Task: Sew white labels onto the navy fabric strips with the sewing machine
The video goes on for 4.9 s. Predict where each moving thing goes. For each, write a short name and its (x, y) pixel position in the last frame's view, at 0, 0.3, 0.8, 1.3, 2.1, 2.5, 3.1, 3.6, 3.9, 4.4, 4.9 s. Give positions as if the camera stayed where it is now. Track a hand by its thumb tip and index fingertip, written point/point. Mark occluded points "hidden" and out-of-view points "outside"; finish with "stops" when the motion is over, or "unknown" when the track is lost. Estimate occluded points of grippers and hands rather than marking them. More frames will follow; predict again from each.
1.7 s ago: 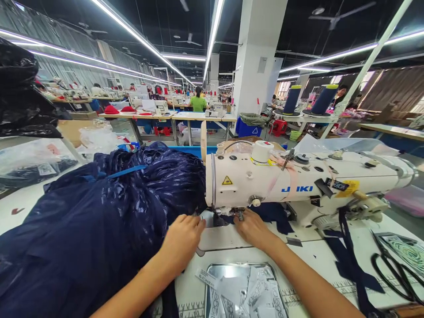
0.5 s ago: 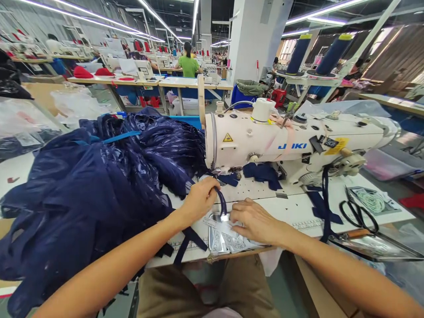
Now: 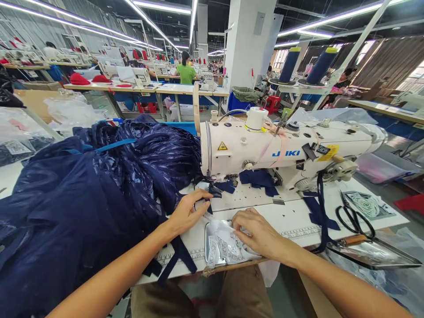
white printed label: hidden (222, 210) (226, 202) (234, 215) (227, 214) (225, 215) (224, 215) (224, 212) (223, 212) (222, 213) (219, 213)
left hand: (208, 202)/(215, 199) (217, 210)/(217, 213) (215, 197)/(213, 200) (239, 212)/(232, 217) (225, 214)/(225, 218) (221, 213)/(224, 218) (221, 212)/(224, 219) (220, 214)/(217, 215) (217, 208)/(218, 209) (219, 213)/(219, 218) (223, 217)/(226, 205)
right hand: (236, 231)/(237, 236) (239, 217)/(241, 221) (237, 208)/(239, 212) (237, 207)/(236, 207) (231, 209)/(230, 212) (228, 212)/(228, 216) (227, 212)/(227, 217) (230, 206)/(232, 210) (229, 206)/(232, 210) stops

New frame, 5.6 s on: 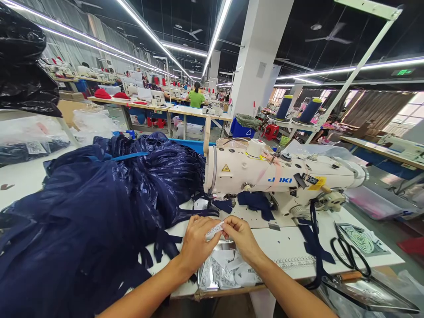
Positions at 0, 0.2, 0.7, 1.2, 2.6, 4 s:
white printed label: (215, 230) (218, 227) (231, 224) (231, 226) (204, 226) (212, 218)
navy fabric strip: (207, 212) (207, 212) (210, 212) (207, 214) (198, 229) (211, 222)
left hand: (219, 230)/(222, 225) (217, 230)/(218, 224) (208, 217)/(210, 214) (211, 210)/(210, 216) (209, 228)/(204, 232) (205, 224)/(201, 229)
right hand: (221, 224)/(224, 230) (222, 223)/(226, 230) (238, 221)/(239, 227) (237, 223)/(238, 227) (206, 225)/(210, 228) (218, 220)/(217, 223)

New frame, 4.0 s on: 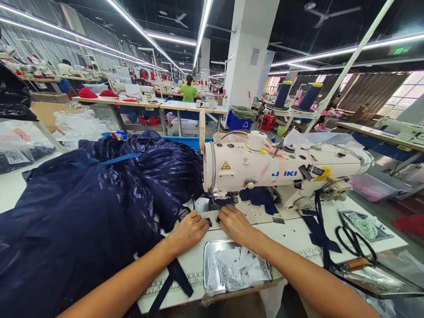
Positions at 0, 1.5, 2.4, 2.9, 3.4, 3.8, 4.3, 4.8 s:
navy fabric strip: (213, 221) (212, 218) (212, 216) (212, 217) (212, 209) (213, 207) (213, 206) (212, 203)
left hand: (207, 225)/(203, 230) (208, 221)/(208, 223) (208, 224)/(206, 231) (208, 223)/(206, 230) (209, 223)/(212, 226) (211, 219)/(214, 221) (214, 214)/(214, 217) (214, 212)/(216, 212)
right hand: (220, 219)/(219, 222) (216, 215)/(218, 220) (218, 223)/(212, 225) (217, 224)/(212, 225) (223, 215)/(214, 212) (227, 212)/(213, 207) (226, 209)/(214, 204) (224, 206)/(214, 203)

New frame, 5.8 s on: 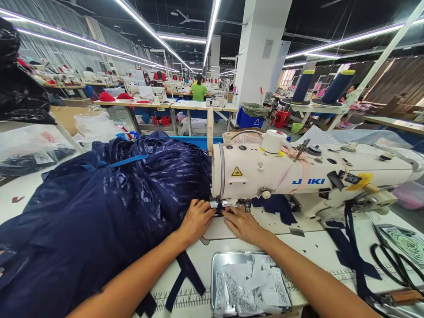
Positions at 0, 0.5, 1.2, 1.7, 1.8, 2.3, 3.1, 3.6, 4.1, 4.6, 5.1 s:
navy fabric strip: (220, 210) (221, 210) (221, 209) (221, 209) (221, 209) (221, 209) (224, 212) (224, 212) (222, 212) (226, 210) (233, 211)
left hand: (212, 216)/(217, 212) (218, 215)/(216, 219) (209, 223)/(221, 218) (208, 222)/(221, 215) (208, 220)/(221, 213) (209, 215)/(212, 210) (211, 210)/(215, 206) (211, 208)/(216, 205) (214, 206)/(216, 203) (209, 206)/(215, 203) (203, 226)/(204, 231)
right hand: (226, 220)/(220, 212) (231, 218)/(223, 218) (231, 219)/(223, 217) (227, 220)/(221, 212) (227, 220)/(222, 211) (227, 216)/(227, 207) (239, 216)/(234, 219) (236, 221)/(233, 224) (233, 221)/(229, 222) (238, 212)/(234, 215) (234, 217)/(238, 213)

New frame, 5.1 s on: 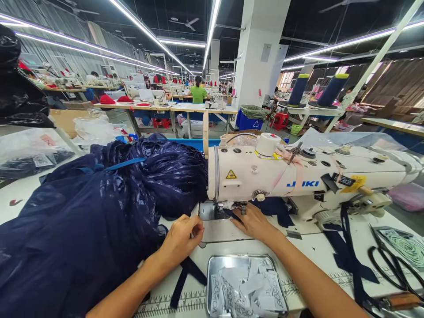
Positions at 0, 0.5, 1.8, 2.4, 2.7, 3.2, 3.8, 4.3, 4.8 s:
navy fabric strip: (230, 214) (224, 213) (220, 213) (227, 212) (230, 212) (227, 214) (233, 217) stops
left hand: (199, 230)/(201, 235) (204, 219)/(212, 212) (210, 210)/(213, 208) (203, 214)/(208, 215) (197, 238)/(196, 242) (173, 261)/(170, 274) (202, 270)/(207, 277) (220, 278)/(229, 282) (224, 279)/(233, 269)
right hand: (232, 220)/(235, 216) (239, 218)/(232, 215) (227, 225)/(224, 224) (238, 214)/(235, 216) (237, 218)/(237, 217) (238, 228)/(234, 225) (213, 273)/(214, 272) (225, 269)/(225, 270) (234, 269)/(230, 272)

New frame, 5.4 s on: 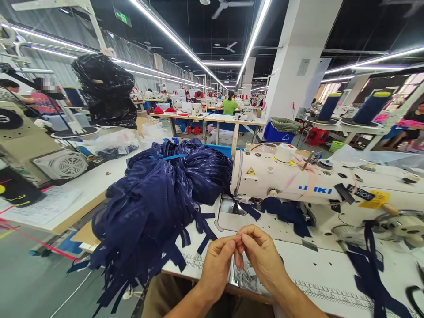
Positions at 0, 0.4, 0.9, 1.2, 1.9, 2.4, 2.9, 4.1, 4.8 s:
tied bundle of navy fabric strips: (159, 194) (159, 194) (165, 188) (164, 193) (161, 187) (164, 190) (165, 189) (159, 195) (163, 190)
left hand: (236, 241)/(243, 242) (214, 228)/(218, 228) (182, 201)/(179, 201) (165, 235)/(156, 236) (112, 214)/(107, 218) (158, 214)/(167, 202) (163, 197)/(165, 197) unknown
right hand: (242, 235)/(240, 240) (243, 235)/(242, 242) (218, 226)/(215, 237) (183, 202)/(177, 195) (188, 206)/(180, 199) (181, 250)/(179, 248) (184, 204)/(186, 201) (191, 225)/(183, 221) (196, 249)/(188, 246)

